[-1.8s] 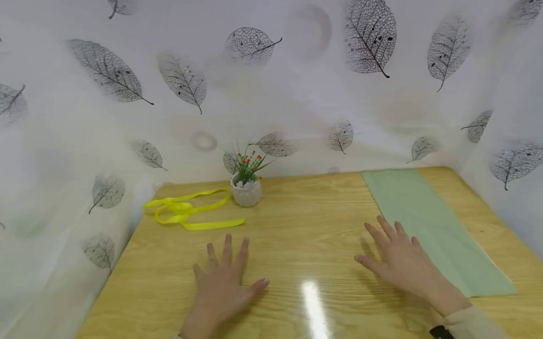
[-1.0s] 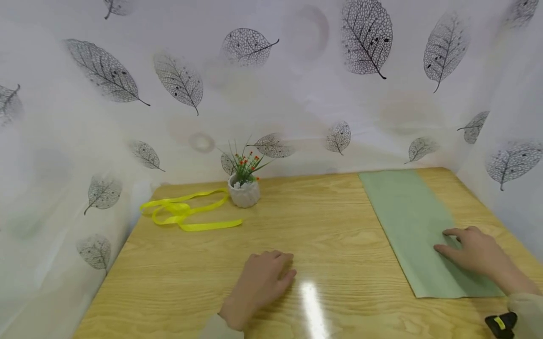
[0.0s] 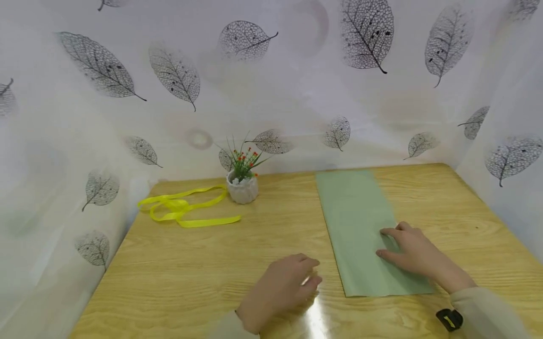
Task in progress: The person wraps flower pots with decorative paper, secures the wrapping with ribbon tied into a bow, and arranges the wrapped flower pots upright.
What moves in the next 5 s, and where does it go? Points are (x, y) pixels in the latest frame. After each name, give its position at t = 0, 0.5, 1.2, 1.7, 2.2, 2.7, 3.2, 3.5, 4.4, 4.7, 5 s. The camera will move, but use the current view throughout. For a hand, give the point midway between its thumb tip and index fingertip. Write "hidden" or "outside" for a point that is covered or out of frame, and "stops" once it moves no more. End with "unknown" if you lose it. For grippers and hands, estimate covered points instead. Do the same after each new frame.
green and peach wrapping paper: (361, 224) (341, 223) (340, 222) (340, 222) (340, 223) (328, 225) (323, 227) (328, 227) (332, 228) stops
left hand: (319, 273) (337, 287) (333, 286) (332, 270) (318, 268) (302, 265) (271, 231) (268, 237) (269, 264) (271, 271) (270, 272)
right hand: (379, 244) (359, 242) (368, 237) (393, 225) (377, 256) (380, 256) (389, 258) (396, 260) (407, 256) stops

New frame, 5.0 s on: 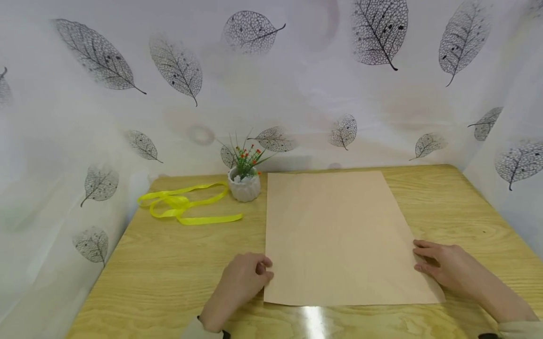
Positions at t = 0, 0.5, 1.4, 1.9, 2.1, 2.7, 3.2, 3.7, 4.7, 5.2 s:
white flower pot with orange flowers: (244, 182) (244, 182) (244, 182) (244, 182) (244, 182) (245, 181) (246, 182) (244, 182) (276, 188) (304, 199)
left hand: (272, 273) (272, 276) (272, 273) (254, 226) (233, 201) (231, 186) (230, 182) (228, 183) (260, 189) (287, 200)

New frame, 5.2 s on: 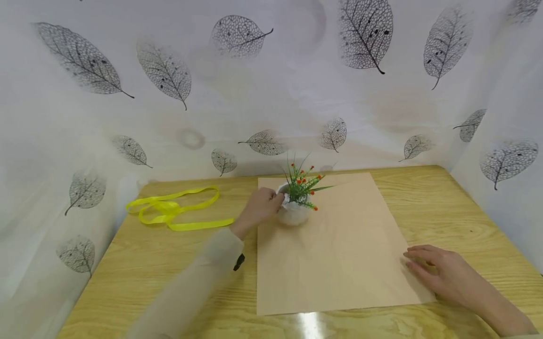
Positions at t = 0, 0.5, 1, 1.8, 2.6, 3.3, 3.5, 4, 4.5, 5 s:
white flower pot with orange flowers: (295, 202) (323, 205) (339, 210) (343, 213) stops
left hand: (278, 203) (304, 204) (320, 208) (325, 210) (326, 214) (297, 228) (293, 231) (289, 238) stops
right hand: (405, 263) (405, 263) (402, 263) (402, 265) (399, 260) (368, 223) (361, 218) (351, 220) (340, 214) (340, 215)

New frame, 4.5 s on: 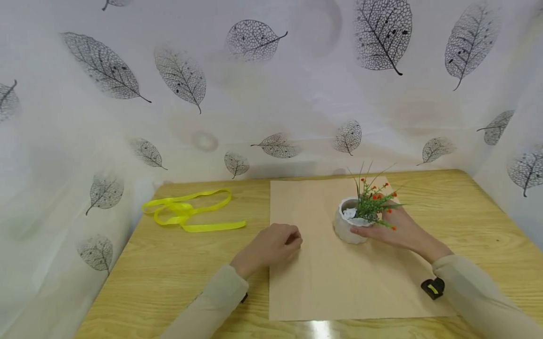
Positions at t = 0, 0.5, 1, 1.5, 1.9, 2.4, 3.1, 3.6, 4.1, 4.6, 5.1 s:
white flower pot with orange flowers: (356, 219) (356, 219) (357, 219) (361, 216) (363, 216) (363, 216) (366, 216) (369, 213) (372, 215) (373, 218) (379, 220)
left hand: (300, 245) (300, 245) (307, 243) (328, 228) (350, 223) (357, 228) (355, 228) (359, 221) stops
right hand: (354, 219) (354, 219) (356, 222) (366, 210) (369, 212) (367, 212) (368, 207) (380, 209) (389, 214) (387, 223) (391, 226)

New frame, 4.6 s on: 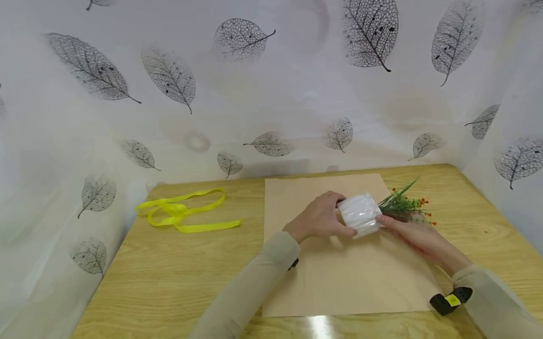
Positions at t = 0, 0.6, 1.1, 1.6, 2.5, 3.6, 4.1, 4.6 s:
left hand: (350, 216) (354, 215) (356, 214) (357, 214) (357, 214) (313, 204) (274, 228) (277, 223)
right hand: (379, 218) (382, 222) (391, 223) unknown

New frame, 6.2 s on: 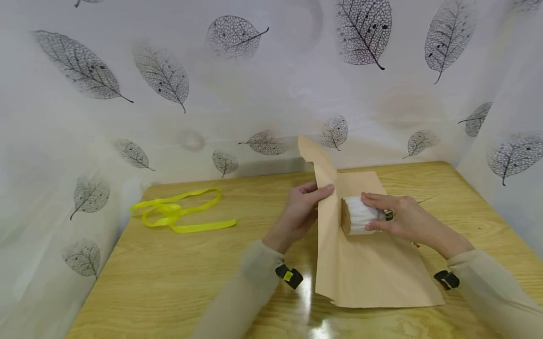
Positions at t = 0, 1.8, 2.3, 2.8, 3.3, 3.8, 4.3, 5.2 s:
green and peach wrapping paper: (352, 237) (370, 223) (370, 220) (375, 219) (377, 222) (378, 223) (373, 220) (365, 205)
white flower pot with orange flowers: (364, 215) hidden (409, 229) hidden hidden hidden hidden hidden
left hand: (334, 186) (357, 206) (358, 207) (358, 208) (358, 209) (357, 209) (356, 211) (352, 211)

